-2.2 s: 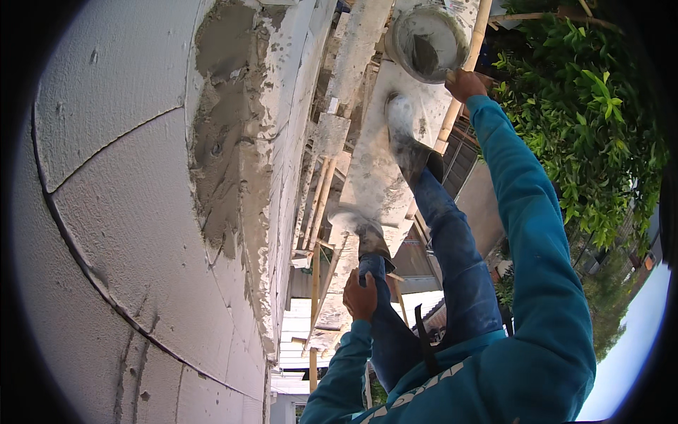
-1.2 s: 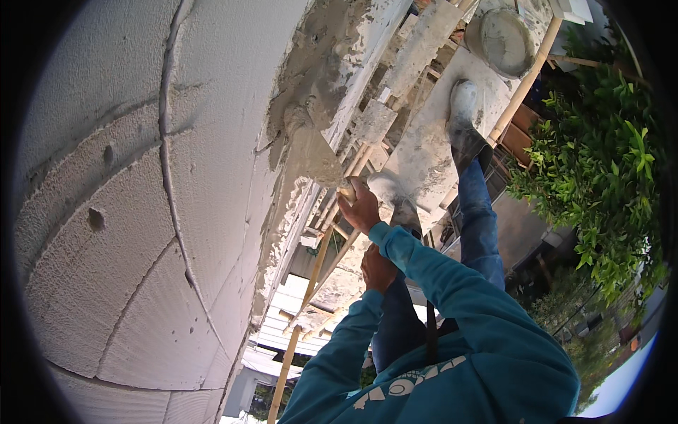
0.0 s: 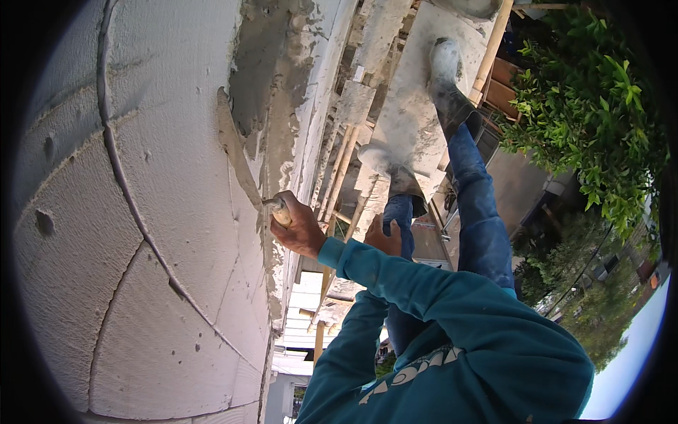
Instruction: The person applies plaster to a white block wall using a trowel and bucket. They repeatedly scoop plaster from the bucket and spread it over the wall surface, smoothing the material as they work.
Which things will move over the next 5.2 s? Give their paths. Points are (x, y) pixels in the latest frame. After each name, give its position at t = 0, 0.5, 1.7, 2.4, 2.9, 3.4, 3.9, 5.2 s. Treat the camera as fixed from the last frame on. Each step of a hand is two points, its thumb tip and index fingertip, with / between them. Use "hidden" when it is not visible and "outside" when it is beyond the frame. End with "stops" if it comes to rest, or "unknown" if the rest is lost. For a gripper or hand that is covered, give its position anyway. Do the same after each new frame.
steel trowel with wooden handle: (248, 180) (265, 196) (423, 40) (474, 20) outside (345, 35) outside (306, 167)
left hand: (393, 222)/(376, 214) (394, 224)/(380, 217) (392, 206)/(379, 201) (413, 195)/(399, 194) (419, 195)/(403, 194) (418, 198)/(402, 197) (414, 199)/(399, 196) (401, 211)/(387, 205)
right hand: (272, 219)/(275, 203) (276, 234)/(282, 219) (434, 93)/(443, 74) (501, 37)/(500, 32) (472, 10)/(469, 1) (393, 65)/(387, 39) outside (344, 164)/(335, 156)

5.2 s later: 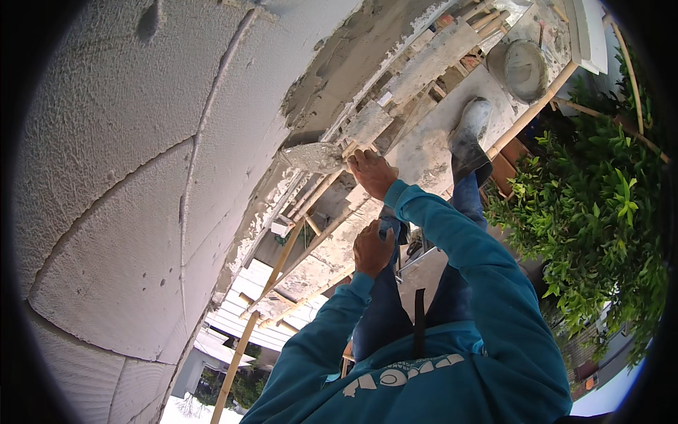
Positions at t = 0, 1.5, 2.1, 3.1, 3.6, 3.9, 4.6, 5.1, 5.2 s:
steel trowel with wooden handle: (323, 158) (455, 43) (399, 72) (528, 105) (390, 90) (344, 145) (321, 168) (350, 161) (331, 164)
left hand: (391, 231)/(379, 222) (399, 223)/(385, 217) (400, 226)/(387, 219) (405, 231)/(392, 225) (399, 228)/(385, 221) (394, 232)/(381, 223) (395, 239)/(384, 232) (390, 234)/(378, 225) (390, 234)/(378, 225)
right hand: (357, 170)/(353, 160) (477, 80)/(482, 65) (395, 114)/(410, 103) (537, 138)/(539, 132) (399, 133)/(408, 118) (372, 169)/(371, 153) (343, 194)/(346, 180) (368, 188)/(373, 175) (356, 187)/(360, 174)

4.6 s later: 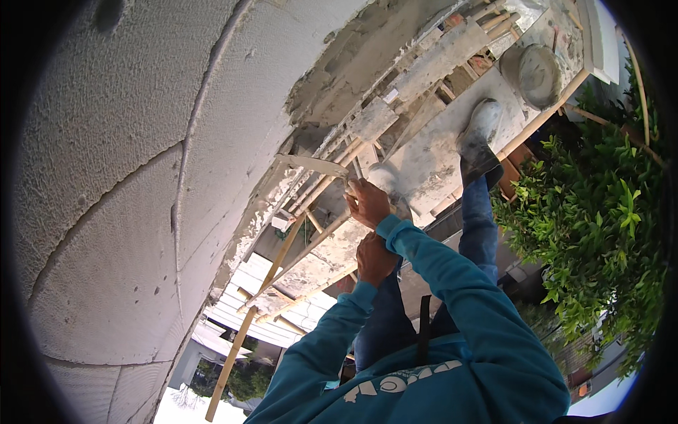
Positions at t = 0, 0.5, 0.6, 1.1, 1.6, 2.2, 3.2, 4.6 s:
steel trowel with wooden handle: (325, 167) (356, 162) (336, 164) (415, 86) (421, 66) (439, 27) (533, 99) outside
left hand: (399, 245)/(388, 237) (394, 239)/(382, 229) (394, 239)/(383, 229) (395, 236)/(384, 226) (402, 234)/(389, 225) (406, 235)/(393, 227) (412, 230)/(398, 224) (411, 223)/(396, 219)
right hand: (347, 196)/(350, 181) (373, 190)/(379, 177) (361, 189)/(365, 175) (434, 120)/(440, 108) (424, 99)/(423, 106) (439, 56)/(434, 59) (538, 119)/(539, 121) (574, 3)/(568, 8)

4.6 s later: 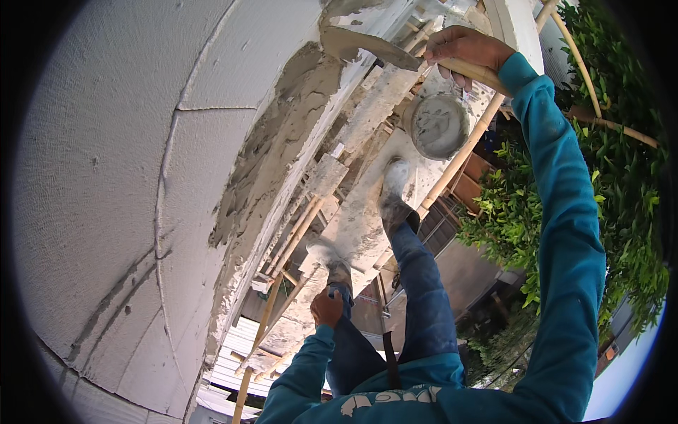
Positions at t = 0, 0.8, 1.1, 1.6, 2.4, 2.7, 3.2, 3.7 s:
steel trowel with wooden handle: (394, 55) (461, 152) (471, 201) (469, 153) (445, 144) stops
left hand: (338, 292)/(327, 289) (327, 286)/(319, 279) (315, 278)/(307, 269) (359, 181)/(345, 167) (430, 90)/(415, 80) (423, 88)/(408, 75) stops
right hand: (431, 56)/(430, 61) (478, 175)/(476, 176) (468, 235)/(476, 222) (468, 183)/(474, 175) (463, 149)/(466, 146) (506, 95)/(507, 102) (520, 76)/(522, 77) (505, 73)/(505, 73)

